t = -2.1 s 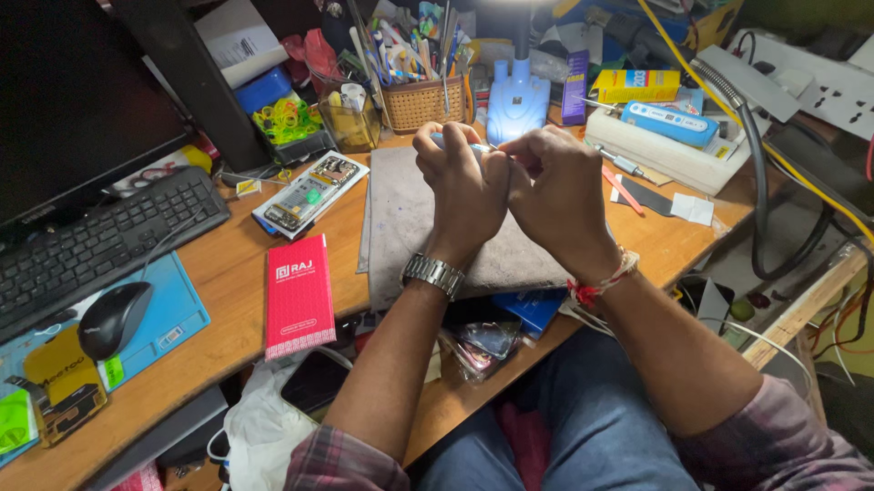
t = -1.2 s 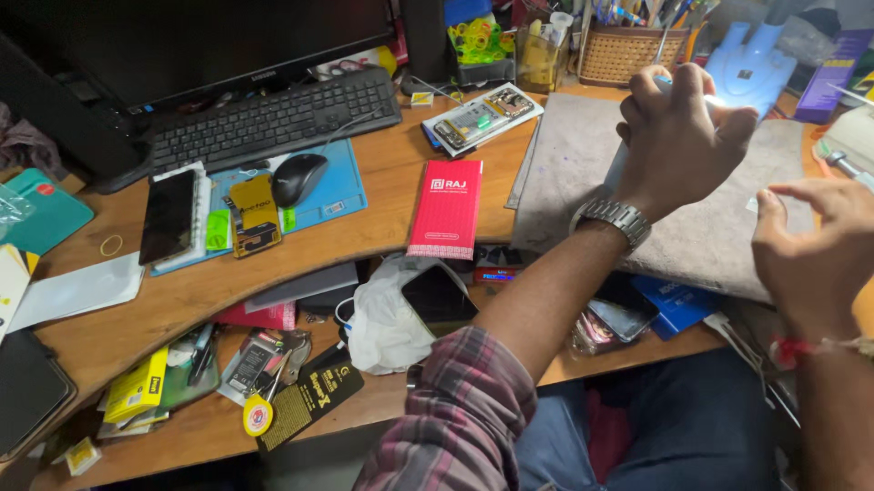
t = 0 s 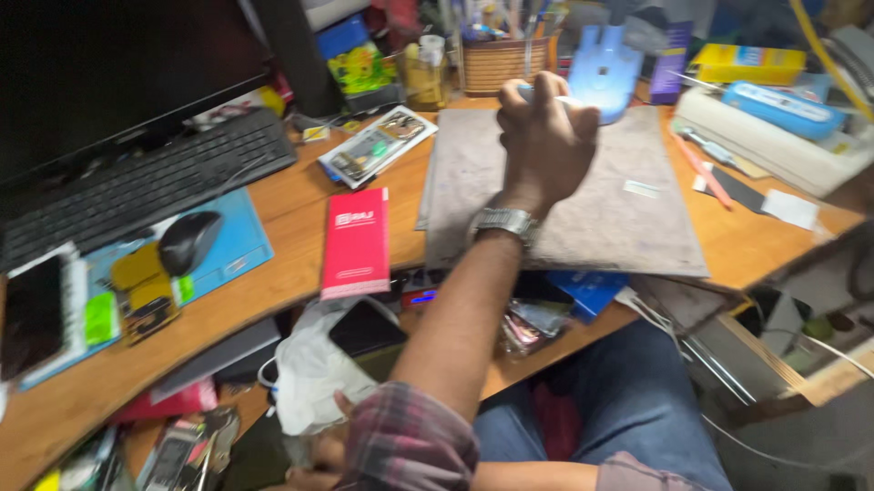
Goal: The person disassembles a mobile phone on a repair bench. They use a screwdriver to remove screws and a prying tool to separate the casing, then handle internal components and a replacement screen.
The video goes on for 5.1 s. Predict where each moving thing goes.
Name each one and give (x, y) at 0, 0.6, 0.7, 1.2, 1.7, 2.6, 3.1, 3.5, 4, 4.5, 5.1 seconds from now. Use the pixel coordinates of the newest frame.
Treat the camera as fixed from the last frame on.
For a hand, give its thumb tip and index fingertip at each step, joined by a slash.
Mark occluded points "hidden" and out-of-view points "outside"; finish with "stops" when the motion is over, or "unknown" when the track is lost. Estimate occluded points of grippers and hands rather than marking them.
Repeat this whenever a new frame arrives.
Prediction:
light blue smartphone: (549, 116) (559, 101) (564, 105) (562, 109) (564, 104) (577, 107) (573, 104) (593, 114) (592, 138) (588, 140) (583, 141)
black and gold Super X screen protector sheet: (259, 457) (704, 190) (671, 162) (642, 189) outside (643, 40) (647, 39) outside (718, 38) (706, 45) (695, 63)
left hand: (598, 106)/(559, 90) (604, 100)/(565, 83) (609, 99)/(572, 80) (597, 104)/(570, 88) (593, 106)/(570, 86) (591, 98)/(584, 80) (595, 94)/(586, 72) (636, 137)/(574, 49) (586, 198)/(558, 112) (588, 193)/(554, 111) (587, 192)/(549, 115)
right hand: (400, 434)/(387, 395) (765, 168)/(820, 132) (714, 137)/(731, 86) (615, 231)/(606, 192) outside (614, 85)/(616, 73) (611, 92)/(625, 87) (637, 85)/(649, 64) (656, 99)/(651, 94) (644, 103)/(641, 102) (635, 110)/(628, 117)

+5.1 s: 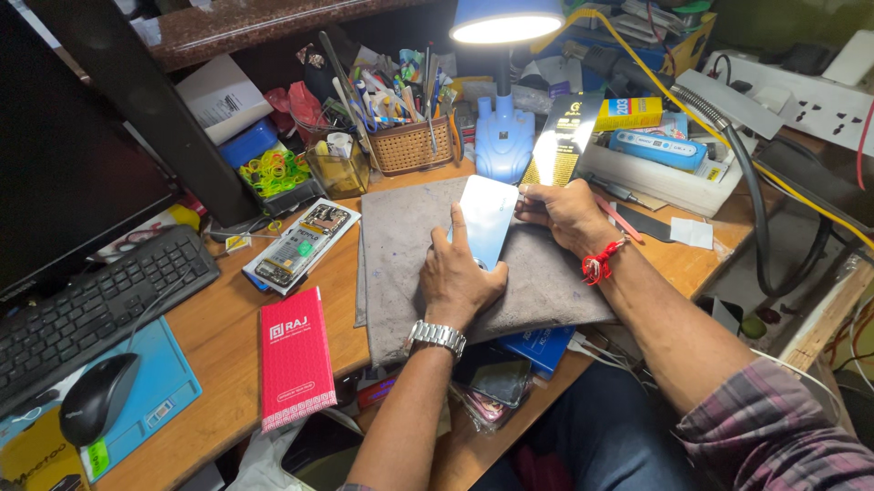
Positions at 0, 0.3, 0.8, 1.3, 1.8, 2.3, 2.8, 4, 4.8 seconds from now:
light blue smartphone: (485, 222) (484, 222) (483, 223) (480, 227) (478, 227) (476, 225) (479, 234) (480, 247) (453, 268)
black and gold Super X screen protector sheet: (561, 143) (558, 154) (549, 137) (551, 150) (543, 157) (540, 160) (548, 178) stops
left hand: (500, 268)/(450, 204) (499, 267)/(449, 204) (498, 269)/(449, 205) (499, 268)/(445, 208) (498, 267)/(442, 211) (499, 265)/(438, 209) (490, 281)/(447, 219) (506, 211)/(489, 190) (512, 201)/(483, 204)
right hand: (524, 186)/(521, 192) (522, 192)/(520, 196) (520, 189)/(518, 186) (514, 197)/(509, 197) (509, 207)/(512, 208) (509, 211)/(511, 213) (525, 205)/(521, 199) (527, 197)/(526, 177) (521, 208)/(523, 185)

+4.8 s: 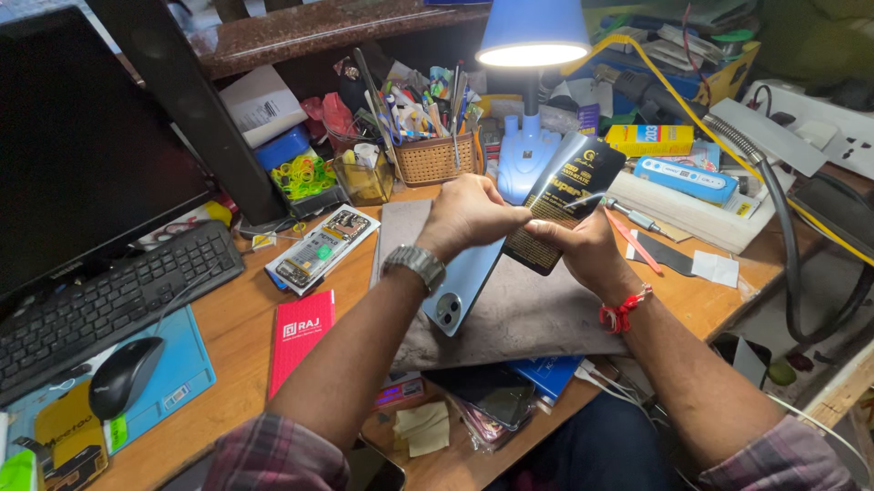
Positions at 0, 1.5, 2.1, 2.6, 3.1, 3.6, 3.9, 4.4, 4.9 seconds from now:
light blue smartphone: (464, 280) (483, 249) (484, 254) (480, 253) (487, 246) (498, 247) stops
black and gold Super X screen protector sheet: (564, 202) (560, 213) (561, 207) (575, 201) (540, 233) (586, 159) (571, 158) (559, 149) (556, 146)
left hand: (525, 218)/(498, 219) (509, 274)/(470, 230) (496, 281)/(468, 237) (498, 279)/(471, 234) (515, 255)/(458, 190) (520, 257)/(478, 193) stops
right hand: (534, 226)/(538, 203) (531, 231)/(534, 220) (539, 230)/(538, 216) (546, 222)/(552, 206) (535, 260)/(536, 223) (544, 208)/(545, 200) (534, 204)/(534, 194) (528, 205)/(530, 193) (528, 205)/(527, 192)

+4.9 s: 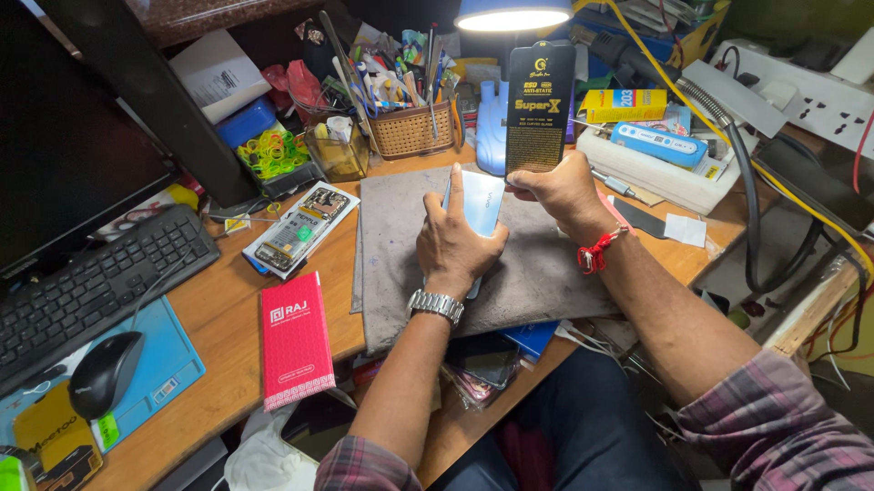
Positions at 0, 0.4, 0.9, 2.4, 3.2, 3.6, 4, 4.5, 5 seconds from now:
light blue smartphone: (479, 215) (480, 215) (478, 211) (501, 226) stops
black and gold Super X screen protector sheet: (538, 113) (521, 111) (534, 128) (566, 179) (550, 178) (561, 186) (564, 189) (570, 196) (573, 197)
left hand: (499, 228)/(452, 163) (499, 229)/(451, 162) (499, 225)/(442, 159) (514, 250)/(496, 205) (513, 252)/(492, 211) (514, 248)/(490, 211) (517, 250)/(494, 214) (518, 248)/(493, 207) (518, 242)/(490, 212)
right hand: (511, 176)/(509, 163) (510, 176)/(508, 159) (509, 182)/(508, 170) (545, 220)/(553, 192) (539, 211)/(544, 186) (541, 224)/(541, 216) (539, 226)/(540, 221) (552, 220)/(553, 198) (541, 217)/(548, 204)

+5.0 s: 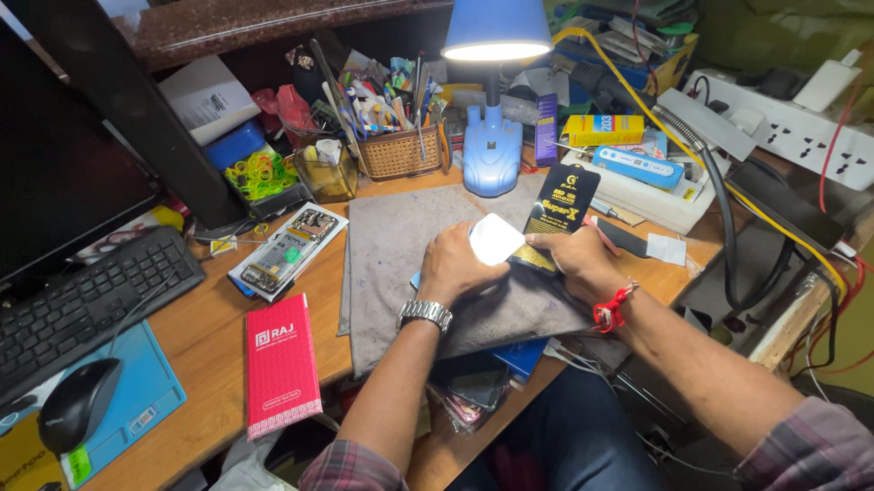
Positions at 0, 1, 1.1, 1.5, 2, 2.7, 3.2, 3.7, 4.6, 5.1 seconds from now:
light blue smartphone: (489, 244) (487, 245) (488, 245) (488, 245) (489, 245) (488, 243) (496, 255) (498, 264) (501, 263) (514, 279)
black and gold Super X screen protector sheet: (557, 217) (540, 204) (543, 204) (532, 200) (546, 214) (543, 223) (562, 261) (562, 284) (560, 284) (569, 216)
left hand: (505, 261)/(478, 232) (504, 266)/(478, 234) (502, 268)/(477, 236) (503, 266)/(479, 235) (508, 262)/(476, 234) (506, 260)/(477, 226) (508, 281)/(493, 234) (508, 289)/(497, 242) (507, 293)/(501, 241) (524, 312)/(519, 262)
right hand: (527, 237)/(533, 224) (525, 231)/(526, 218) (523, 232)/(527, 217) (516, 227)/(523, 205) (527, 235)/(532, 224) (539, 227)/(531, 230) (536, 239)/(534, 235) (544, 268)/(550, 275) (540, 258)/(553, 267) (566, 199)/(571, 200)

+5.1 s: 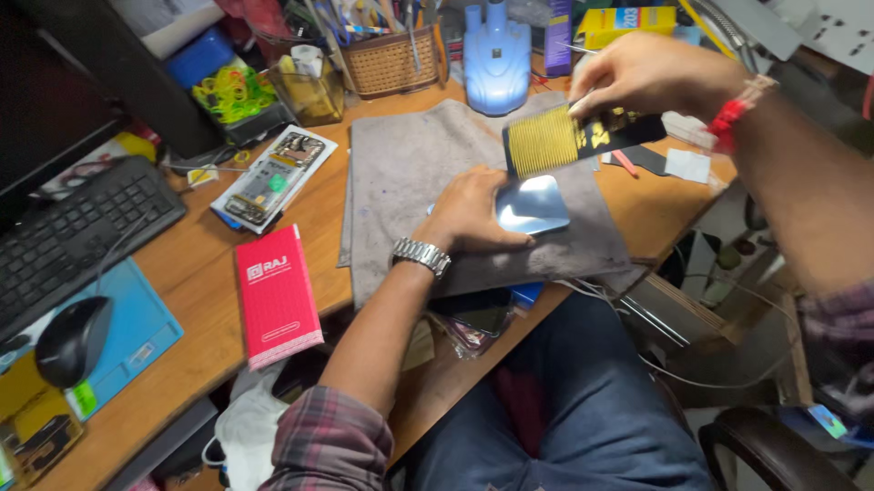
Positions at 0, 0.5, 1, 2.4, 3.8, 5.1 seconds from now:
light blue smartphone: (519, 207) (515, 208) (526, 205) (455, 197) (443, 186) (440, 187)
black and gold Super X screen protector sheet: (580, 136) (618, 167) stops
left hand: (528, 242)/(524, 188) (548, 232)/(530, 177) (547, 228)/(523, 202) (470, 114)/(445, 108) (420, 93)/(419, 110) (396, 93)/(413, 121)
right hand: (580, 116)/(585, 117) (585, 206)/(592, 149) (562, 239)/(546, 155) (468, 162)/(461, 117) (445, 77)/(443, 50) (442, 100)/(439, 103)

